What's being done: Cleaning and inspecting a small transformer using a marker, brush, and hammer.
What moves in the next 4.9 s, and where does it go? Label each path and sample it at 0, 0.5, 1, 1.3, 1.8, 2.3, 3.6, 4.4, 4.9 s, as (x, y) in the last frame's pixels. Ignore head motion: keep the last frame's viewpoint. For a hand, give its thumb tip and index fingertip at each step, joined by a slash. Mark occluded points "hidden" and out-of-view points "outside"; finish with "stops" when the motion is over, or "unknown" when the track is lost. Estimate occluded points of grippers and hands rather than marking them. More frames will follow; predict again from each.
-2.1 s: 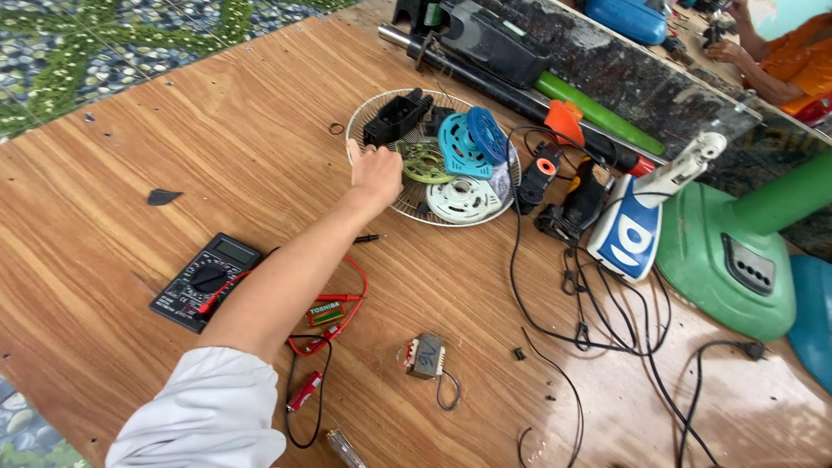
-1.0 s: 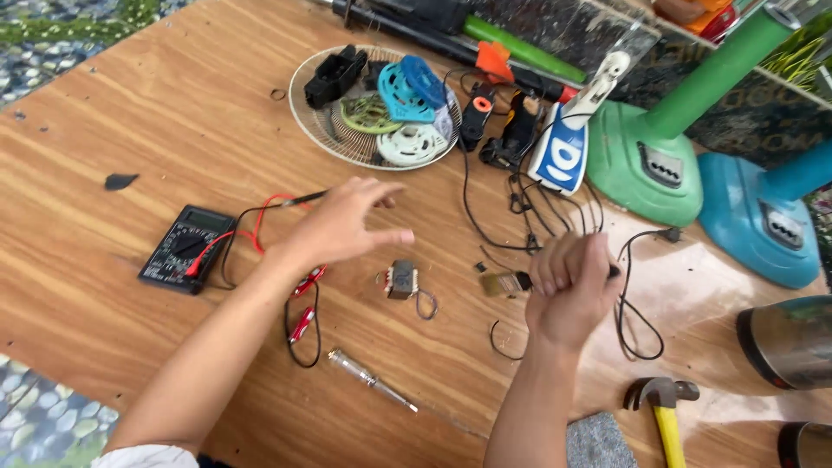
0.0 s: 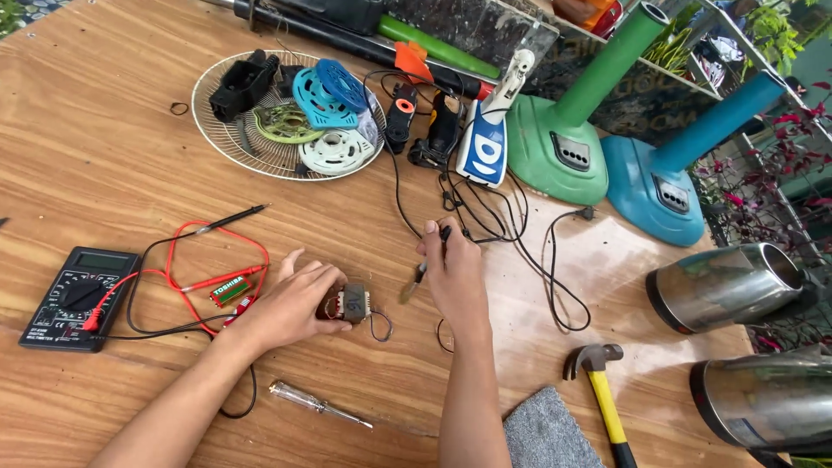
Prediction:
small transformer with red coil: (351, 303) (350, 304) (352, 304) (352, 303) (351, 304) (351, 305) (347, 306) (342, 309) (336, 324)
black-handled paintbrush: (424, 264) (411, 264) (406, 286) (398, 263) (381, 263) (367, 266) (361, 287) (398, 289) (365, 317)
left hand: (341, 332)/(344, 288) (336, 333)/(343, 289) (339, 331)/(341, 290) (341, 332)/(340, 291) (341, 333)/(339, 290) (344, 335)/(339, 289) (329, 327)/(339, 293) (321, 331)/(341, 282) (330, 355)/(341, 307)
right hand: (431, 223)/(422, 248) (412, 232)/(404, 256) (407, 239)/(401, 264) (403, 245)/(398, 275) (387, 253)/(383, 276) (379, 259)/(376, 283) (377, 267)/(374, 280) (419, 256)/(411, 271) (384, 319)/(395, 295)

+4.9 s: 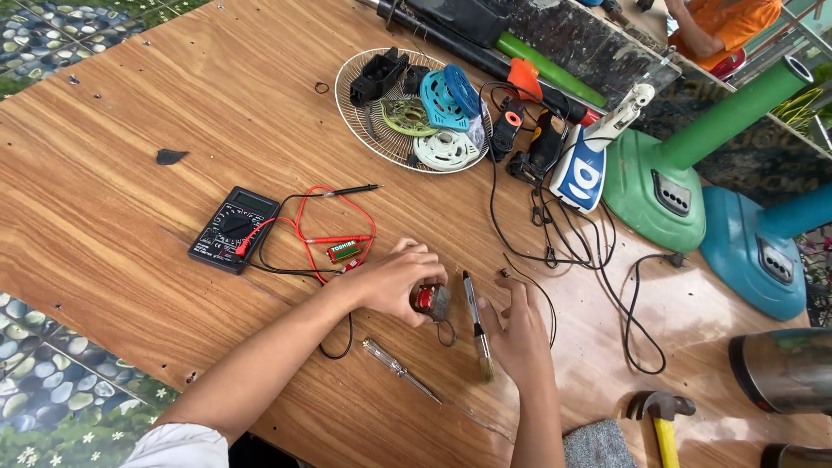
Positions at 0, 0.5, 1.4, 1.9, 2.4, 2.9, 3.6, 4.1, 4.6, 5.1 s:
small transformer with red coil: (433, 300) (430, 323) (440, 334) (440, 330) stops
left hand: (426, 325)/(440, 286) (415, 348)/(454, 292) (439, 342)/(462, 304) (439, 334)/(460, 310) (448, 332)/(461, 306) (446, 332)/(459, 307) (446, 335)/(461, 292) (434, 337)/(453, 294) (442, 334)/(454, 297) (445, 332)/(453, 301)
right hand: (479, 306)/(490, 288) (421, 353)/(444, 309) (431, 354)/(450, 325) (436, 352)/(452, 318) stops

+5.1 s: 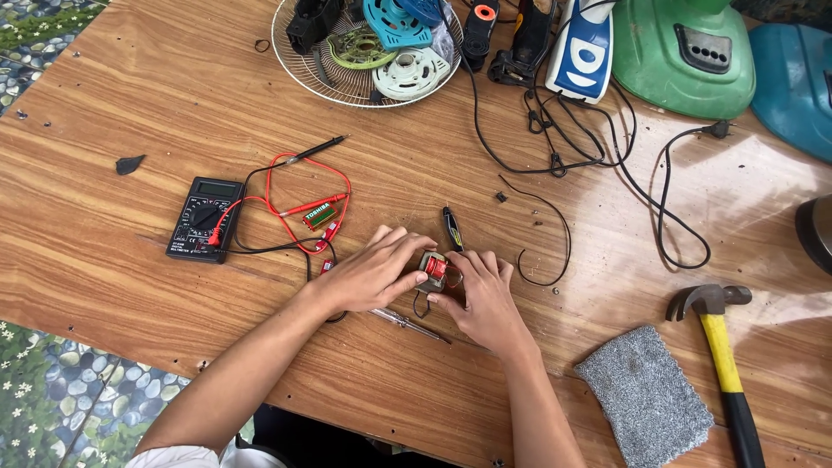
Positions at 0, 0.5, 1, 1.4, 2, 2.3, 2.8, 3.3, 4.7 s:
left hand: (426, 278)/(433, 243) (426, 274)/(433, 243) (425, 274)/(431, 244) (425, 274)/(431, 246) (410, 276)/(427, 249) (414, 275)/(427, 250) (412, 277)/(428, 251) (412, 279)/(430, 253) (389, 255)/(423, 233)

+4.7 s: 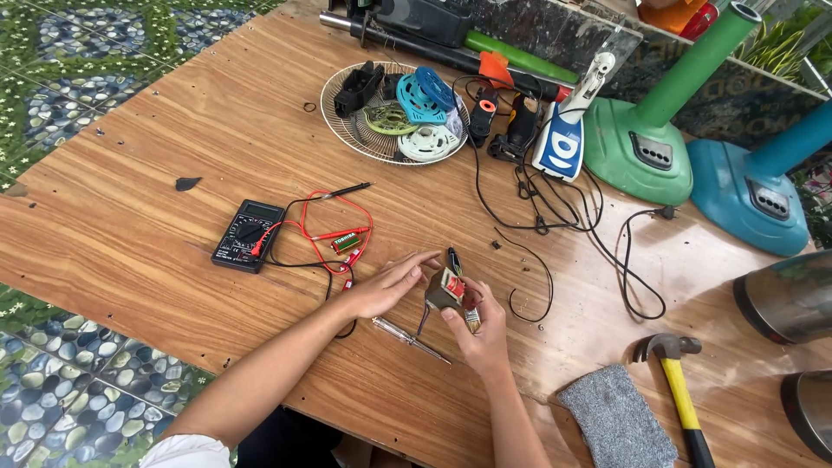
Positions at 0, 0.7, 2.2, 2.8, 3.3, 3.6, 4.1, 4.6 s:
small transformer with red coil: (447, 290) (480, 297) (414, 304) stops
left hand: (416, 264)/(440, 253) (469, 320)/(476, 291) (417, 331)/(408, 289) (409, 322)/(417, 258) (412, 315)/(420, 256) (412, 315)/(419, 257) (414, 313)/(422, 253) (410, 296)/(421, 257)
right hand: (442, 310)/(454, 279) (494, 309)/(472, 305) (423, 329)/(425, 291) (421, 324)/(426, 290) (423, 326)/(427, 290) (423, 327)/(427, 290) (423, 330)/(426, 293) (416, 323)/(422, 301)

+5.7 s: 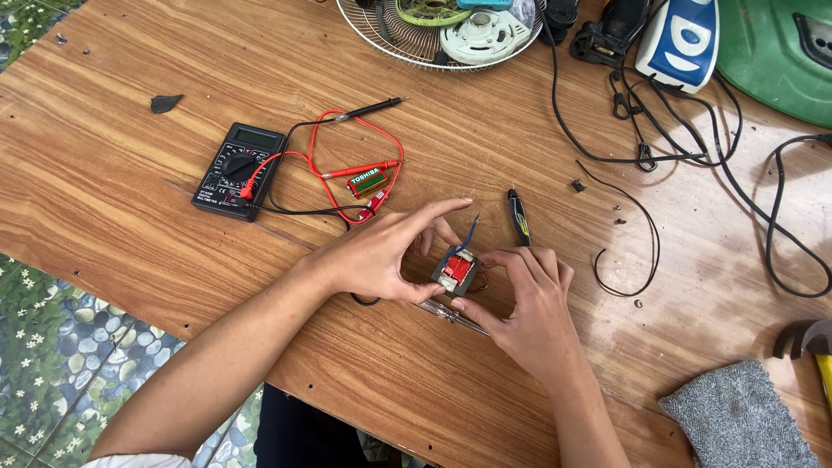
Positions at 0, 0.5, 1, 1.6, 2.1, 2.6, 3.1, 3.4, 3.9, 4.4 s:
black-handled paintbrush: (519, 220) (519, 220) (519, 220) (519, 220) (519, 220) (519, 220) (519, 220) (519, 220) (519, 220) (530, 234)
left hand: (440, 296)/(468, 203) (460, 242)/(453, 239) (454, 243)/(443, 247) (454, 249)/(455, 249) (460, 266)/(463, 263) (452, 259)/(455, 255) (451, 252)/(454, 246) (458, 255)/(461, 249) (459, 250)/(460, 244) (454, 288)/(451, 246)
right hand: (463, 305)/(479, 266) (451, 303)/(477, 267) (455, 305)/(482, 271) (456, 303)/(483, 276) (471, 268)/(469, 265) (481, 274)/(479, 278) (489, 268)/(487, 274) (489, 268)/(489, 271) (491, 264)/(490, 264) (535, 267)/(555, 261)

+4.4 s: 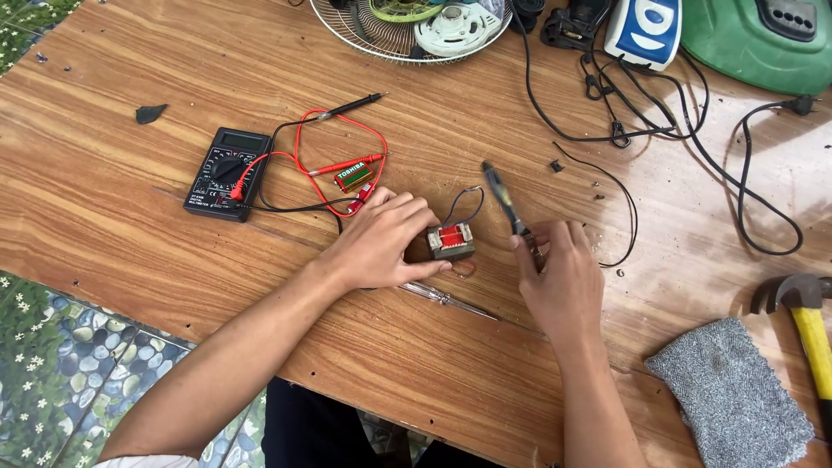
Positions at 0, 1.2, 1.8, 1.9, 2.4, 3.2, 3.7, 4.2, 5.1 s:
small transformer with red coil: (450, 241) (428, 200) (425, 203) (430, 198) (428, 207) (437, 218) (446, 235) (442, 233) (423, 238)
black-handled paintbrush: (511, 213) (480, 221) (456, 223) (533, 199) (453, 229) (575, 242) (573, 256) (544, 247) (535, 255)
left hand: (441, 268)/(435, 229) (427, 223)/(408, 192) (424, 227)/(402, 189) (423, 226)/(402, 187) (420, 219)/(400, 188) (430, 244)/(420, 208) (434, 262)/(429, 223) (436, 259)/(418, 227) (402, 267)/(404, 235)
right hand: (517, 243)/(535, 236) (491, 268)/(500, 272) (489, 258)/(494, 267) (531, 260)/(521, 260) (483, 265)/(494, 269) (538, 231)/(532, 223) (520, 232)/(518, 225) (513, 235)/(513, 229) (511, 241)/(497, 232)

